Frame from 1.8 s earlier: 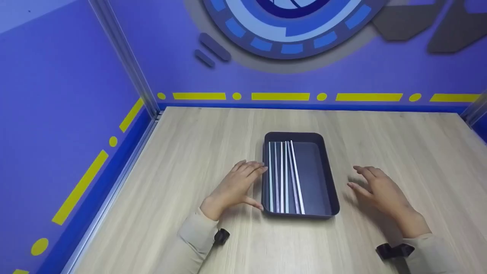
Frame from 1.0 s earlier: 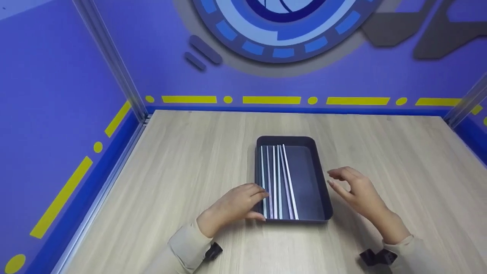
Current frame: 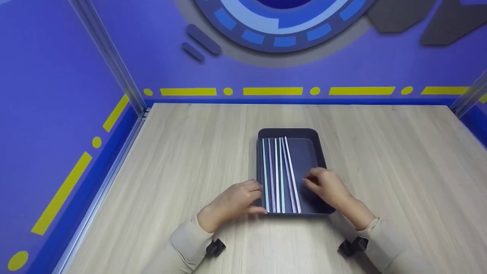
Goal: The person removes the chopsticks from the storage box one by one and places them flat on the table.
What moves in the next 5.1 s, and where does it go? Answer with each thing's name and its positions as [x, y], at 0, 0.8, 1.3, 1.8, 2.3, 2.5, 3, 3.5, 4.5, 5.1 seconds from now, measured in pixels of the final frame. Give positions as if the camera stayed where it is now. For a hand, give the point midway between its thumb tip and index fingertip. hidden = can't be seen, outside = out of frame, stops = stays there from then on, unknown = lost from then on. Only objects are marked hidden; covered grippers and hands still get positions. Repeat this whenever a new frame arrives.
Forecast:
pale pinkish-white chopstick: [293, 175] [293, 175] [293, 175] [292, 175] [293, 175] [294, 174] [295, 175] [298, 173] [318, 165] [329, 165]
right hand: [307, 184] [300, 186] [300, 185] [299, 186] [298, 186] [298, 186] [300, 186] [303, 184] [323, 175] [335, 176]

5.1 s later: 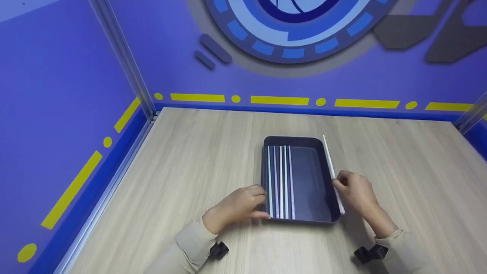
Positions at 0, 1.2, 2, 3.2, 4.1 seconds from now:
pale pinkish-white chopstick: [333, 174] [341, 186] [337, 186] stops
right hand: [338, 186] [344, 195] [342, 198] [344, 191] [337, 184]

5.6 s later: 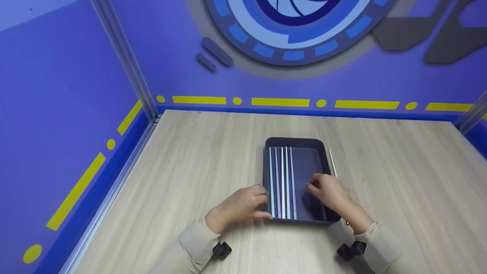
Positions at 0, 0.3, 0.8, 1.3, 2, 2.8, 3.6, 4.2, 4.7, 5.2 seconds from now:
lavender chopstick: [293, 183] [293, 183] [293, 183] [293, 183] [293, 183] [295, 183] [303, 180] [311, 177] [320, 176] [330, 175]
right hand: [312, 188] [307, 189] [302, 192] [297, 193] [296, 195] [301, 194] [309, 190] [317, 187] [325, 185] [334, 184]

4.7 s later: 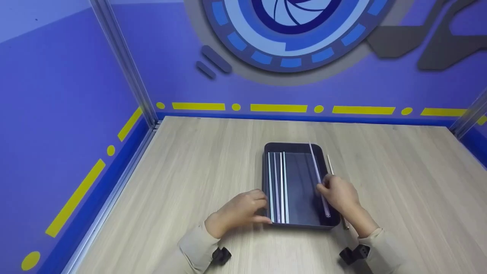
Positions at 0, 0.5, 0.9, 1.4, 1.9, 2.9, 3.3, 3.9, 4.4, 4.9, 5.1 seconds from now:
lavender chopstick: [319, 180] [328, 179] [334, 181] [339, 186] [343, 189] [346, 190] [346, 190] [347, 190] [344, 185] stops
right hand: [324, 189] [332, 189] [339, 192] [343, 196] [347, 199] [349, 202] [349, 202] [349, 203] [351, 200] [350, 197] [349, 196]

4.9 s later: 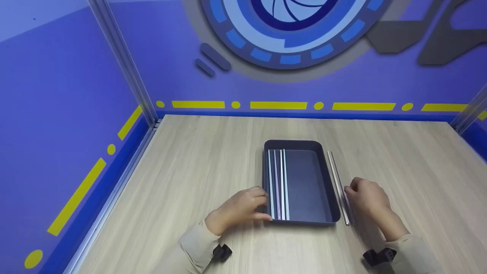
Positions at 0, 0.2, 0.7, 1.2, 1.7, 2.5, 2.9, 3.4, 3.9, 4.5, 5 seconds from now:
right hand: [350, 193] [349, 193] [345, 188] [339, 186] [328, 186] [312, 191] [307, 193] [301, 195] [294, 198] [292, 199] [289, 199]

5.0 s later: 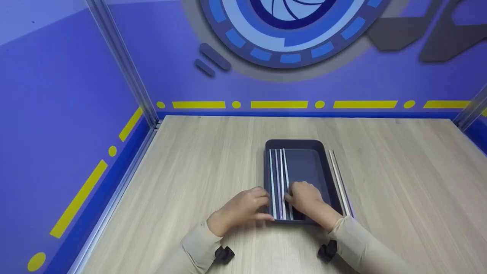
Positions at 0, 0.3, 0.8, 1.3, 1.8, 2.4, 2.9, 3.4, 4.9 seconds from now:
light blue chopstick: [288, 184] [288, 184] [290, 184] [293, 182] [298, 181] [304, 179] [311, 176] [318, 175] [340, 179]
right hand: [291, 199] [292, 198] [294, 197] [299, 195] [305, 193] [311, 190] [319, 188] [325, 186] [344, 188]

